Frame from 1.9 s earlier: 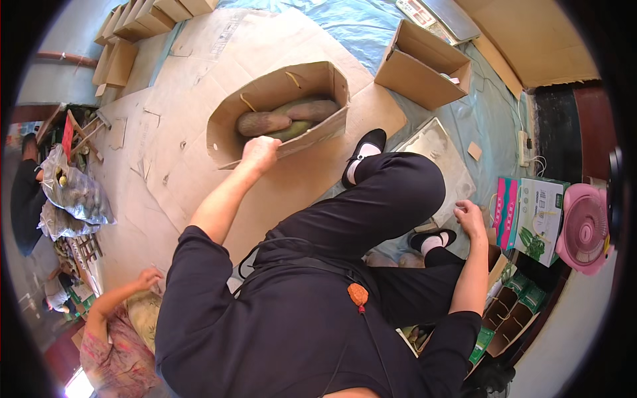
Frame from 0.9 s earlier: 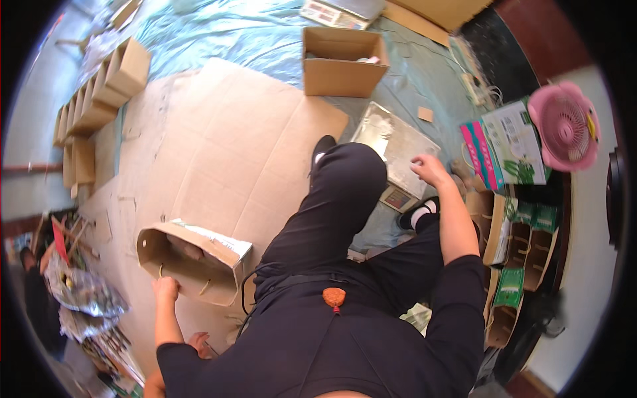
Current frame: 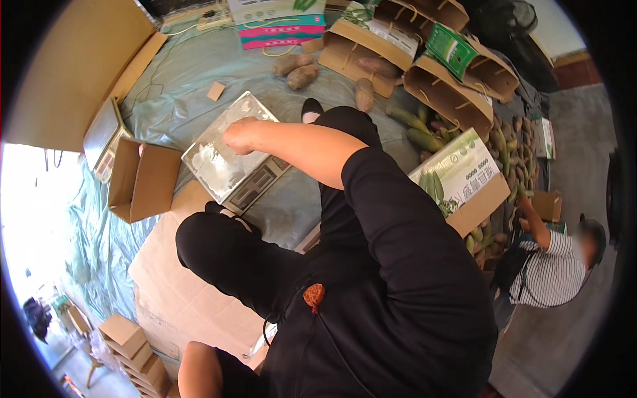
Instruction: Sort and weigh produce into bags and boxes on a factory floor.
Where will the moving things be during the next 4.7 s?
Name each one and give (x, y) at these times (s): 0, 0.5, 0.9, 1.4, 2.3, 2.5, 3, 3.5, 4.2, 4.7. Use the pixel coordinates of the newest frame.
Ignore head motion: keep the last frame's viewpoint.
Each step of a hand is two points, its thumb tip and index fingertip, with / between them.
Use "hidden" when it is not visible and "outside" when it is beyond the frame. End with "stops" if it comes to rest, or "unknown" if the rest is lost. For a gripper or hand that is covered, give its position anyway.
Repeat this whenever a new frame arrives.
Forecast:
cardboard gift bag with radish print: (461, 182) (461, 182) (461, 182) (451, 189) (453, 163) (438, 122) (218, 70) (201, 131) (206, 138) (216, 141)
right hand: (241, 147)/(237, 147) (243, 132)/(239, 124) (323, 55)/(315, 43) (502, 174)/(514, 176) (473, 160)/(472, 153) (465, 119)/(463, 110) (259, 86)/(254, 76) (230, 148)/(229, 150) (223, 164)/(223, 165) (248, 104)/(241, 94)

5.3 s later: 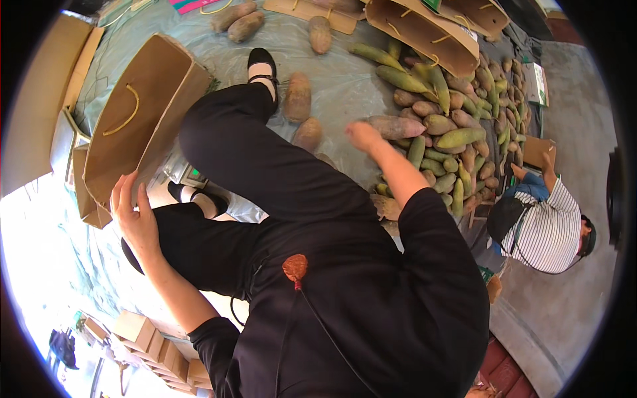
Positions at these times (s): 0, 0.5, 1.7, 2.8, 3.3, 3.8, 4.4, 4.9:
cardboard gift bag with radish print: (144, 124) hidden (151, 113) (149, 112) (144, 114) (132, 127) (145, 131) (149, 124)
large pink-tipped radish: (396, 127) (396, 127) (388, 105) (331, 65) stops
green radish with thin root: (416, 151) (416, 151) (416, 151) (417, 159) (393, 135) (322, 25) (121, 119) (186, 126)
right hand: (350, 134)/(346, 130) (400, 140)/(405, 137) (375, 102)/(386, 116) (414, 145)/(429, 147) (378, 139)/(389, 126) (308, 33)/(318, 5) (119, 138)/(102, 114) (145, 159)/(141, 142)

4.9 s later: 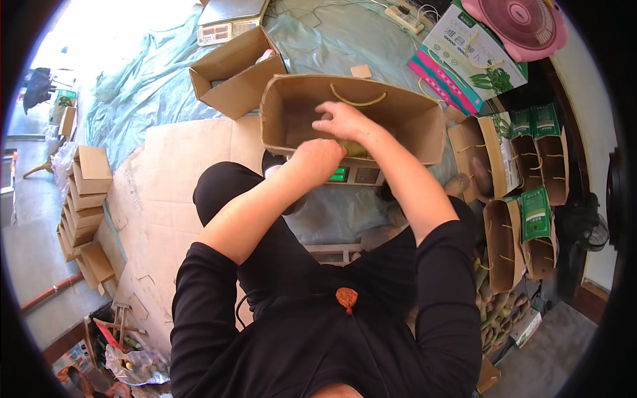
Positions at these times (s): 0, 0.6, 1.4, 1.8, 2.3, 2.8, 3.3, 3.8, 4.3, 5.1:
long green radish: hidden hidden hidden hidden hidden (483, 135) (341, 115) (331, 124) stops
left hand: (323, 162)/(332, 158) (330, 153)/(340, 143) (326, 153)/(337, 142) (326, 156)/(334, 146) (320, 158)/(334, 149) (329, 162)/(337, 154) (337, 162)/(341, 154) (340, 162)/(342, 155) (333, 164)/(340, 148) (330, 161)/(341, 142)
right hand: (315, 127)/(319, 110) (480, 143)/(475, 127) (396, 262)/(403, 265) (395, 258)/(400, 260) (414, 246)/(418, 242) (473, 176)/(485, 148) (372, 135)/(361, 111) (343, 125)/(340, 108) (469, 128)/(468, 112) (404, 255)/(407, 253)

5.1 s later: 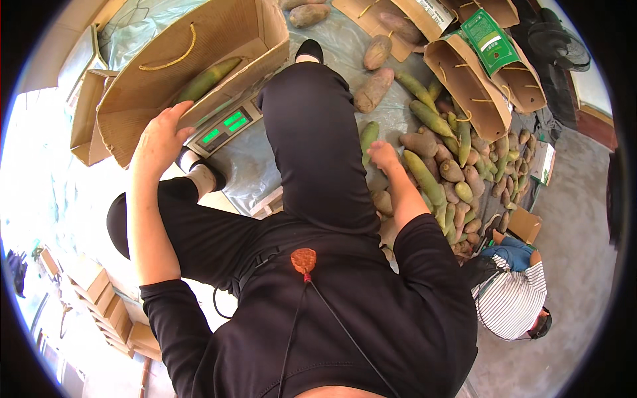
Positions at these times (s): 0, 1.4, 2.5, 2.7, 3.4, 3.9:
cardboard gift bag with radish print: (194, 72) (179, 78) (180, 78) (183, 75) (185, 72) (191, 71)
yellowish green radish: (423, 177) (405, 109) (229, 70) stops
right hand: (366, 150)/(370, 146) (406, 124)/(409, 113) (259, 12)/outside (338, 15)/(336, 2) (371, 154)/(376, 146) (363, 146)/(374, 139)

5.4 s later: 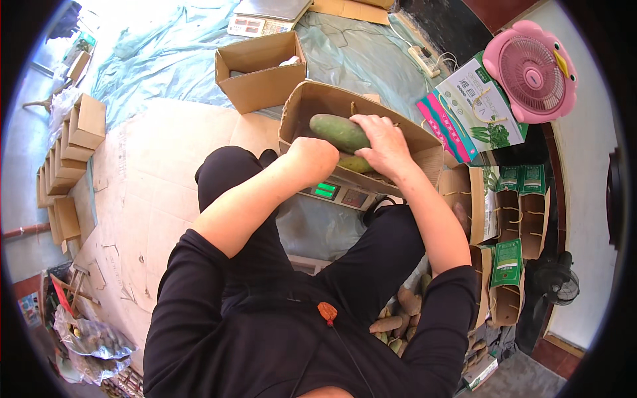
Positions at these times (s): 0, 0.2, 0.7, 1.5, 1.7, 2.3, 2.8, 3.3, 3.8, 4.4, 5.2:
cardboard gift bag with radish print: (360, 139) (359, 140) (364, 141) stops
brownish purple radish: hidden hidden hidden (346, 302) (346, 302) (345, 302) (408, 267) (451, 175) (414, 182) stops
left hand: (317, 165)/(320, 165) (319, 167)/(322, 165) (327, 175)/(332, 161) (317, 158)/(328, 145) (318, 156)/(328, 144) (320, 169)/(329, 157) (326, 171)/(332, 160) (330, 174)/(336, 164) (331, 166)/(337, 158) (331, 167)/(344, 153) (327, 167)/(341, 151)
right hand: (361, 150)/(357, 121) (369, 143)/(368, 119) (428, 245)/(434, 239) (357, 303)/(361, 302) (357, 309)/(361, 311) (349, 294)/(357, 303) (401, 267)/(426, 264) (459, 179)/(482, 177) (417, 234)/(426, 233) (361, 262)/(364, 258) (411, 277)/(425, 270)

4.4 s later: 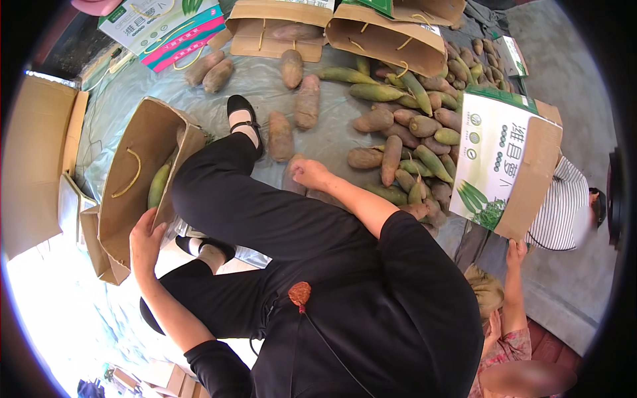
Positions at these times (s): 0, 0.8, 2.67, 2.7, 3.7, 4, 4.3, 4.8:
white and green printed gift bag: (506, 161) (506, 161) (263, 11) (265, 9) (269, 63) (279, 68) (275, 60) (271, 64)
right hand: (296, 178)/(294, 171) (297, 153)/(288, 136) (295, 35)/(297, 32) (292, 36)/(294, 33) (254, 84)/(249, 86) (262, 85)/(258, 84) (255, 78)/(251, 82) (339, 130)/(342, 126)

